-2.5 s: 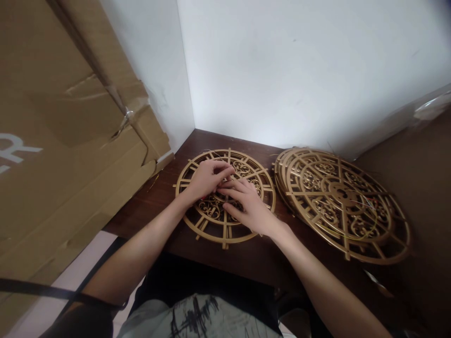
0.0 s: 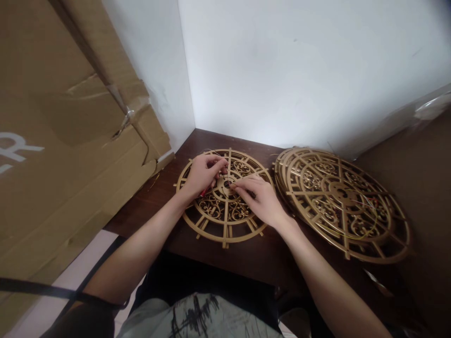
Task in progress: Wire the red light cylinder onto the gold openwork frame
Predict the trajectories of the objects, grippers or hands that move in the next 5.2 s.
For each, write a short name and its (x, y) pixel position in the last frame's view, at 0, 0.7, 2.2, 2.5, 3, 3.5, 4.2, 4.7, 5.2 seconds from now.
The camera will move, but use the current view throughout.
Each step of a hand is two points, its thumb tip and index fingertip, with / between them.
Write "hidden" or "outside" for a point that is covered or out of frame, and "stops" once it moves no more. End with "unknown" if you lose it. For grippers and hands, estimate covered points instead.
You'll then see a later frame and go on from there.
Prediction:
red cylinder: (205, 192) (202, 189) (204, 172) (212, 181) (224, 187) (224, 176) (224, 177) (228, 173) (230, 172)
thin wire lead: (229, 181) (228, 186) (229, 182) (245, 172) (248, 174) (241, 178) stops
left hand: (229, 162)/(229, 166) (223, 156)/(224, 161) (209, 153)/(212, 147) (218, 179)/(229, 166) (241, 178)/(247, 180) (243, 178)/(240, 163) stops
right hand: (237, 189)/(230, 190) (235, 192)/(228, 191) (238, 185)/(230, 188) (249, 175)/(240, 174) (250, 173)/(250, 170) (241, 180)/(240, 184) (244, 179)/(242, 180) stops

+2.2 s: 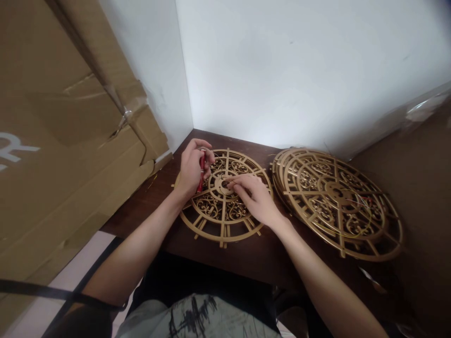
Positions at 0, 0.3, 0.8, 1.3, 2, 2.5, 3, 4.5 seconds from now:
red cylinder: (202, 173) (210, 181) (221, 187) (222, 177) (222, 177) (226, 173) (228, 173) (236, 176)
thin wire lead: (227, 182) (243, 172) (245, 174) (239, 178) (239, 177) (238, 178) (239, 177) (244, 175)
left hand: (207, 153)/(210, 147) (216, 179)/(226, 166) (239, 178)/(245, 180) (241, 178)/(238, 164) (240, 178)/(237, 164) (240, 178)/(236, 164) (242, 178)/(239, 167) (246, 179)/(245, 174)
right hand: (236, 185)/(227, 189) (247, 175)/(238, 174) (248, 174)/(247, 170) (239, 180)/(238, 184) (242, 179)/(240, 180) (240, 179)/(239, 180) (242, 178)/(240, 179) (244, 177)/(242, 174)

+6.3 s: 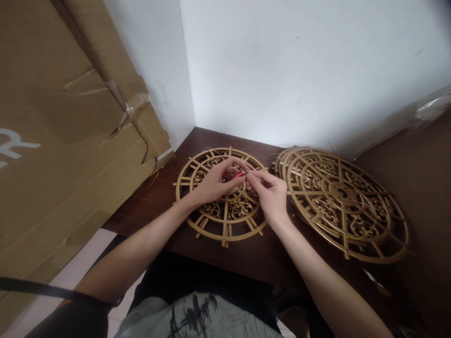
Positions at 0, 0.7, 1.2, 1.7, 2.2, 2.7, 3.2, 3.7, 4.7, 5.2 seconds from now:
red cylinder: (239, 175) (239, 175) (237, 173) (233, 171) (223, 182) (221, 179) (223, 178) (224, 178) (226, 181) (227, 181)
thin wire lead: (247, 174) (246, 174) (247, 171) (240, 178) (244, 177) (229, 193) stops
left hand: (248, 180)/(248, 172) (247, 179)/(247, 172) (246, 176)/(245, 170) (244, 172)/(241, 166) (237, 165)/(233, 160) (229, 156)/(221, 159) (230, 157)/(221, 159) (231, 159)/(220, 160) stops
right hand: (248, 176)/(246, 173) (249, 176)/(246, 173) (252, 175)/(249, 169) (243, 182)/(240, 183) (248, 175)/(247, 176) (231, 193)/(231, 194) (230, 196)/(229, 198) (231, 196)/(234, 201) stops

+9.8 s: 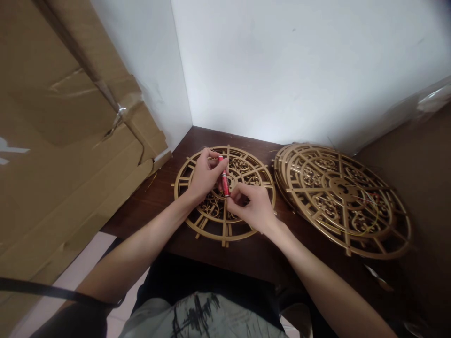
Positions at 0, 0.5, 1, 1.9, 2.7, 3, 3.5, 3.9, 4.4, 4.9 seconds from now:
red cylinder: (224, 180) (225, 181) (224, 181) (219, 188) (209, 159) (214, 164) (215, 162) (216, 161) (222, 168) (228, 176)
thin wire lead: (228, 198) (228, 198) (225, 199) (237, 179) hidden hidden hidden hidden hidden hidden
left hand: (230, 160)/(219, 160) (231, 161)/(219, 160) (231, 161)/(220, 160) (234, 167)/(235, 157) (215, 163)/(221, 154) (218, 169)/(226, 160) (220, 169)/(226, 159) (224, 167)/(227, 153) (234, 174)/(237, 154) (244, 183)/(244, 162)
right hand: (231, 200)/(233, 204) (231, 201)/(234, 205) (229, 201)/(230, 205) (241, 183)/(236, 182) (236, 196)/(216, 196) (236, 197)/(216, 189) (239, 191)/(223, 183) (242, 188)/(228, 180) (242, 186)/(229, 178) (236, 186)/(232, 184)

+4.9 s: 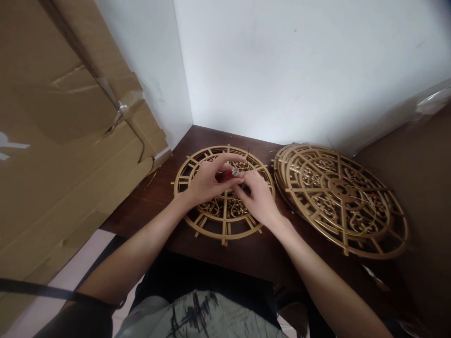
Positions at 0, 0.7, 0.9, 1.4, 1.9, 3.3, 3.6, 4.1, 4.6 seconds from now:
red cylinder: (228, 175) (230, 180) (228, 175) (210, 165) (225, 167) (214, 161) (218, 164) (224, 170) (229, 183)
thin wire lead: hidden (249, 179) (246, 175) (242, 172) (239, 175) (246, 171) (246, 170) (245, 170) (240, 174)
left hand: (243, 182)/(244, 161) (248, 187)/(247, 185) (246, 181)/(244, 178) (226, 152)/(232, 158) (240, 170)/(244, 172) (225, 163)/(221, 169) (226, 168)/(224, 169) (233, 171)/(232, 174) (239, 182)/(240, 182)
right hand: (236, 185)/(231, 183) (253, 176)/(246, 178) (249, 176)/(245, 174) (254, 169)/(250, 170) (235, 184)/(232, 165) (252, 170)/(247, 169) (250, 170)/(247, 169) (250, 170)/(247, 169) (244, 176)/(242, 175)

